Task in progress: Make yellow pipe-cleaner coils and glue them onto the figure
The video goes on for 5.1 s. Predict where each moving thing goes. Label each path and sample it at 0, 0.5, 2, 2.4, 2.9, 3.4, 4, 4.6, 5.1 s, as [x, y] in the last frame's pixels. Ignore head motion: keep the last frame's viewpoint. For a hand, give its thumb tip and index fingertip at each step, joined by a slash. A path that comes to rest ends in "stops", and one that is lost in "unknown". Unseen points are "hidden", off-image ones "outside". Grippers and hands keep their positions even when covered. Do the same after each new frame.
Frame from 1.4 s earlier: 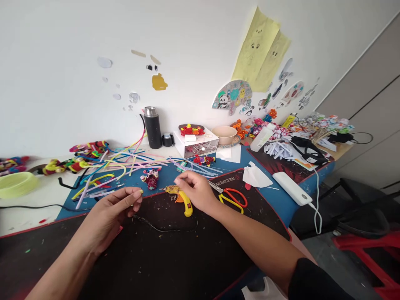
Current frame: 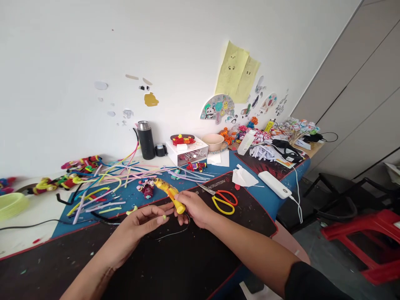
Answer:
yellow hot glue gun: [171, 193] [171, 191] [175, 197] stops
small yellow pipe-cleaner coil: [164, 217] [156, 213] [144, 202] stops
left hand: [169, 215]/[167, 219] [160, 214]/[159, 215] [149, 203]/[144, 202] stops
right hand: [172, 194]/[175, 202] [169, 194]/[171, 205] [168, 204]/[172, 217] [168, 204]/[172, 216] [167, 206]/[173, 217] stops

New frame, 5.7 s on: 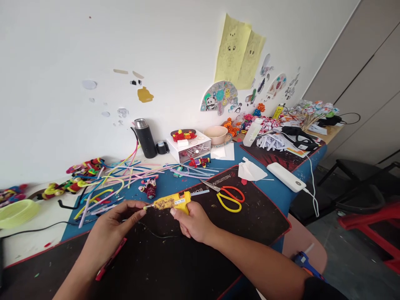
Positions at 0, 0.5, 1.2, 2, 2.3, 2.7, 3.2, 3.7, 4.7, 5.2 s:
yellow hot glue gun: [176, 201] [176, 201] [175, 201] [177, 204] [172, 209] [181, 207] stops
small yellow pipe-cleaner coil: [144, 208] [144, 208] [143, 207] [136, 203] [135, 202] [137, 204] [149, 211] [154, 213] [157, 213] [164, 210]
left hand: [148, 209]/[146, 207] [148, 209]/[146, 207] [147, 208]/[145, 206] [139, 205]/[139, 204] [135, 204]/[139, 204] [137, 206]/[140, 204] [149, 213]/[152, 209] [154, 215]/[156, 210] [157, 215]/[156, 213] [126, 206]/[125, 207]
right hand: [167, 209]/[178, 219] [166, 209]/[179, 219] [166, 211]/[179, 220] [173, 206]/[180, 216] [171, 209]/[181, 219] [184, 207]/[200, 214] [153, 212]/[154, 218] [151, 211]/[162, 215] [154, 212]/[163, 215] [162, 211]/[170, 212]

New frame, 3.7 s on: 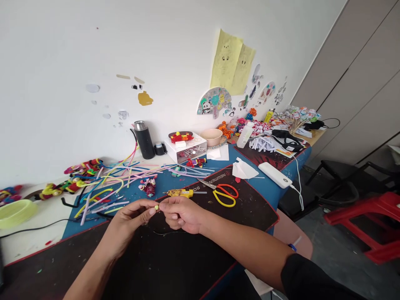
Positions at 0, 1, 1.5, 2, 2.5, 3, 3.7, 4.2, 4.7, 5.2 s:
small yellow pipe-cleaner coil: [156, 208] [159, 208] [165, 204] [161, 208] [156, 207] [151, 207] [151, 208] [152, 209] [152, 208] [153, 203]
curved yellow pipe-cleaner coil: hidden hidden [136, 209] [138, 209] [145, 206] [147, 208] [148, 209] [149, 209] [149, 208] [147, 204]
left hand: [156, 208]/[157, 205] [159, 208]/[157, 208] [128, 203]/[126, 204] [136, 210]/[135, 213] [147, 205]/[143, 208] [154, 206]/[151, 209] [157, 209]/[154, 209] [156, 209]/[153, 210] [157, 209]/[153, 210] [153, 204]/[150, 205]
right hand: [154, 205]/[163, 210] [156, 207]/[164, 209] [164, 205]/[170, 206] [161, 208]/[165, 209] [151, 207]/[160, 207] [148, 207]/[153, 207] [152, 208]/[155, 208] [153, 209]/[156, 209] [153, 208]/[154, 208] [153, 206]/[154, 204]

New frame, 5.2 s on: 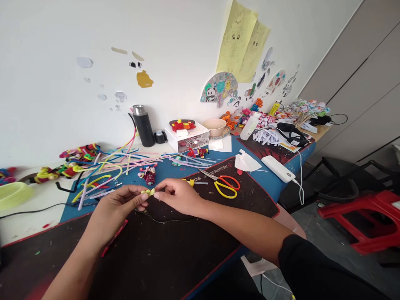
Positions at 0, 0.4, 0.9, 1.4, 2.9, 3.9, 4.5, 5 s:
curved yellow pipe-cleaner coil: [146, 193] [148, 194] [149, 195] [150, 197] [149, 196] [150, 198] stops

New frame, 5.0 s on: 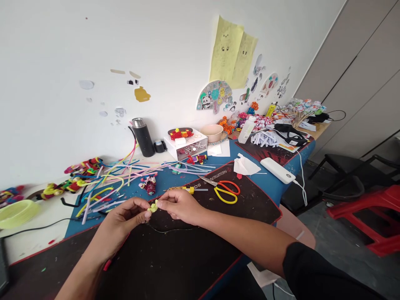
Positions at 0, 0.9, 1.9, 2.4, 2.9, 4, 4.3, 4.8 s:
small yellow pipe-cleaner coil: [155, 204] [175, 198] [190, 206] [190, 207] [186, 210] [173, 211] [176, 193] [170, 207]
curved yellow pipe-cleaner coil: [152, 208] [172, 204] [188, 210] [188, 211] [184, 215] [170, 216] [174, 196] [168, 211]
dark red and purple pipe-cleaner figure: [149, 184] [149, 184] [151, 187] [161, 203] [163, 208] stops
left hand: [154, 210]/[151, 210] [142, 190]/[135, 189] [151, 185]/[143, 190] [160, 203]/[152, 208] [162, 214]/[154, 216] [158, 212]/[160, 193] [155, 212]/[159, 193] [154, 212]/[160, 195]
right hand: [150, 205]/[158, 206] [173, 201]/[178, 205] [193, 206]/[193, 211] [193, 207]/[193, 212] [187, 210]/[189, 215] [171, 215]/[175, 218] [176, 196]/[180, 199] [169, 208]/[174, 210]

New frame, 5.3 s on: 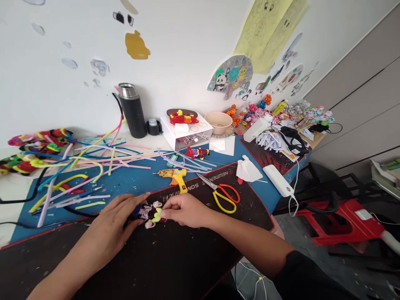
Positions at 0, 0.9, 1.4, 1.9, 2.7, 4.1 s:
yellow hot glue gun: [176, 175] [176, 175] [176, 175] [176, 175] [173, 177] [168, 190]
small yellow pipe-cleaner coil: [158, 213] [162, 207] [173, 213] [152, 203] [128, 201] [129, 203]
curved yellow pipe-cleaner coil: [156, 218] [159, 214] [170, 218] [149, 209] [125, 206] [127, 208]
left hand: [141, 215]/[150, 195] [143, 220]/[143, 201] [170, 223]/[163, 215] [152, 212]/[143, 208] [121, 211]/[121, 208] [126, 209]/[125, 211]
right hand: [152, 216]/[163, 219] [157, 214]/[166, 213] [170, 222]/[175, 219] [181, 193]/[183, 194] [173, 186]/[183, 188] [171, 197]/[163, 211]

